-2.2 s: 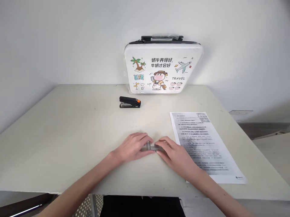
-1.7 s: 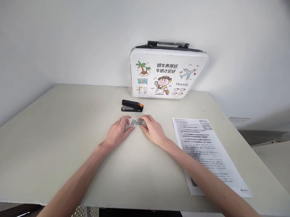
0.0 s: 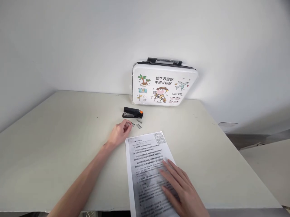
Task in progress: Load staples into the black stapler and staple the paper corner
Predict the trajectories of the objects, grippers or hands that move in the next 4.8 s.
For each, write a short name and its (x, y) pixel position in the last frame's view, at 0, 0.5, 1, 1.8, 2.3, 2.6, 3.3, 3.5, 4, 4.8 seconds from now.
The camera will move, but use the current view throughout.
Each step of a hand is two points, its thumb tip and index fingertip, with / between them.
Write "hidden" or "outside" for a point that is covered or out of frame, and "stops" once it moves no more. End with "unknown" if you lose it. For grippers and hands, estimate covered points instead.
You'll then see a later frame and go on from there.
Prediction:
black stapler with orange button: (133, 113) (133, 113) (133, 113) (137, 111) (172, 132) (175, 137) (175, 139) stops
printed paper sheets: (152, 174) (138, 164) (136, 160) (133, 160) (133, 160) (134, 159) (124, 157) (118, 158) (121, 156) (121, 156)
left hand: (131, 126)/(131, 127) (125, 123)/(123, 123) (124, 130)/(121, 126) (120, 130)/(118, 129) (120, 127)/(118, 126) (120, 126)/(118, 125) (117, 132)/(113, 126) (115, 129)/(111, 124) (157, 137)/(155, 135) (166, 141)/(162, 140)
right hand: (165, 187)/(159, 170) (146, 175)/(143, 157) (151, 158)/(146, 150) (138, 112)/(138, 109) (177, 132)/(176, 129) (179, 138)/(176, 135) (177, 141)/(176, 138) (177, 142)/(175, 138) (187, 133)/(180, 134) (179, 140)/(177, 138)

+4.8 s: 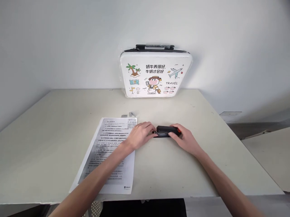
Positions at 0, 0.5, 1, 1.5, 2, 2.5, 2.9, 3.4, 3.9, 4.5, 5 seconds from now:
black stapler with orange button: (167, 131) (167, 132) (167, 132) (166, 132) (167, 132) (167, 131) (167, 131) (167, 134) (166, 136) stops
printed paper sheets: (111, 152) (111, 152) (111, 152) (111, 152) (111, 152) (111, 152) (111, 152) (111, 152) (111, 152) (111, 152) (117, 166)
single silver staple strip: (124, 116) (125, 115) (126, 114) (146, 129) (148, 131) (149, 131) (150, 132) (149, 138) hidden hidden hidden
left hand: (157, 133)/(154, 132) (131, 118)/(130, 116) (127, 113)/(127, 114) (143, 131)/(145, 127) (145, 132)/(147, 130) (148, 131)/(149, 131) (149, 132)/(150, 131) (147, 139)/(147, 138) (158, 140)/(154, 136) (133, 120)/(130, 120) (128, 125)/(124, 125)
right hand: (171, 131)/(170, 129) (167, 134)/(169, 131) (167, 134)/(169, 131) (167, 134)/(169, 131) (168, 134)/(169, 131) (168, 134)/(169, 131) (168, 134)/(169, 131) (168, 136)/(169, 132) (167, 139)/(168, 135) stops

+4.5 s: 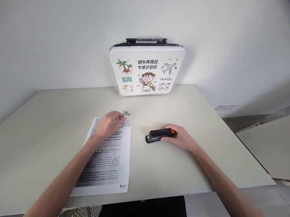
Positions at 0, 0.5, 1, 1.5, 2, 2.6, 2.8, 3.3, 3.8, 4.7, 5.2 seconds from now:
black stapler with orange button: (161, 135) (160, 136) (161, 136) (161, 136) (161, 136) (154, 137) (150, 138) stops
printed paper sheets: (106, 153) (111, 168) (116, 175) (117, 179) (129, 171) (129, 169) stops
left hand: (126, 120)/(124, 120) (122, 125)/(118, 125) (127, 129)/(126, 130) (132, 133)/(130, 134) (133, 127)/(130, 129) (141, 163)/(148, 149) (141, 164)/(148, 146) (142, 165)/(149, 147) stops
right hand: (162, 138)/(162, 134) (161, 139)/(161, 134) (161, 139)/(161, 134) (160, 140)/(161, 135) (161, 140)/(161, 134) (151, 125)/(147, 126) (144, 125)/(142, 128) (143, 127)/(141, 128) stops

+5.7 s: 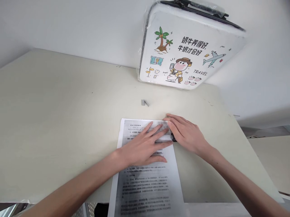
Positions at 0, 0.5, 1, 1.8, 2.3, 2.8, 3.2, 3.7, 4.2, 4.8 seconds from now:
black stapler with orange button: (175, 137) (184, 135) (183, 137) (208, 125) (238, 134) (254, 133) (190, 116) (174, 121) (173, 120) (176, 129)
printed paper sheets: (146, 164) (146, 164) (146, 164) (142, 164) (196, 144) (236, 142) (229, 143) stops
left hand: (168, 163)/(174, 144) (168, 163)/(176, 143) (166, 162)/(174, 146) (126, 177)/(138, 152) (196, 165)/(194, 134) (231, 154)/(234, 135) (163, 118)/(161, 120) (156, 114)/(154, 119) (144, 105)/(143, 106) (147, 106)/(159, 115)
right hand: (171, 123)/(164, 123) (168, 125)/(163, 116) (179, 129)/(170, 122) (210, 126)/(208, 124) (244, 139)/(234, 132) (261, 137)/(250, 130) (192, 119)/(189, 115) (192, 116)/(180, 114) (187, 118)/(179, 115) (189, 132)/(183, 133)

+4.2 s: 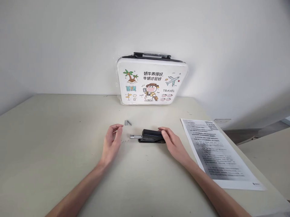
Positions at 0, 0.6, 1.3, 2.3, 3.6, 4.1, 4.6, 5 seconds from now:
black stapler with orange button: (153, 136) (150, 144) (155, 137) (139, 119) (140, 118) (156, 120) (136, 113) (120, 113)
left hand: (121, 127)/(123, 128) (125, 128)/(138, 134) (128, 135)/(130, 127) (115, 132)/(116, 131) (121, 132)/(122, 125) (129, 128)/(124, 119) (138, 138)/(134, 143) (127, 129)/(130, 136)
right hand: (162, 132)/(158, 131) (163, 146)/(153, 147) (166, 144)/(159, 141) (136, 122)/(143, 122) (143, 122)/(144, 119) (161, 125)/(161, 121) (139, 116)/(139, 112) (123, 115)/(124, 107)

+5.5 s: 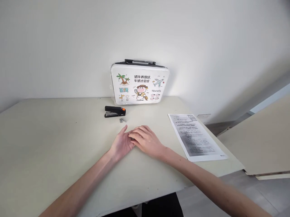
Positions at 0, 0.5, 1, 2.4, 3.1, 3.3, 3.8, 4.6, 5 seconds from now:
printed paper sheets: (192, 134) (192, 134) (192, 134) (192, 134) (192, 134) (192, 134) (192, 134) (175, 131) (162, 143)
single silver staple strip: hidden (174, 135) hidden (199, 127) stops
left hand: (129, 125)/(137, 133) (136, 130)/(139, 132) (137, 131)/(139, 132) (138, 131)/(140, 133) (138, 129)/(141, 133) (138, 129)/(141, 133) (139, 129)/(142, 134) (140, 131)/(142, 135) (146, 140)/(148, 141)
right hand: (133, 140)/(128, 139) (177, 137)/(176, 135) (180, 131)/(180, 129) (192, 147)/(188, 137) (191, 147)/(188, 136) (191, 147)/(188, 136) (191, 147)/(188, 136) (188, 151)/(185, 140) (173, 161)/(169, 149)

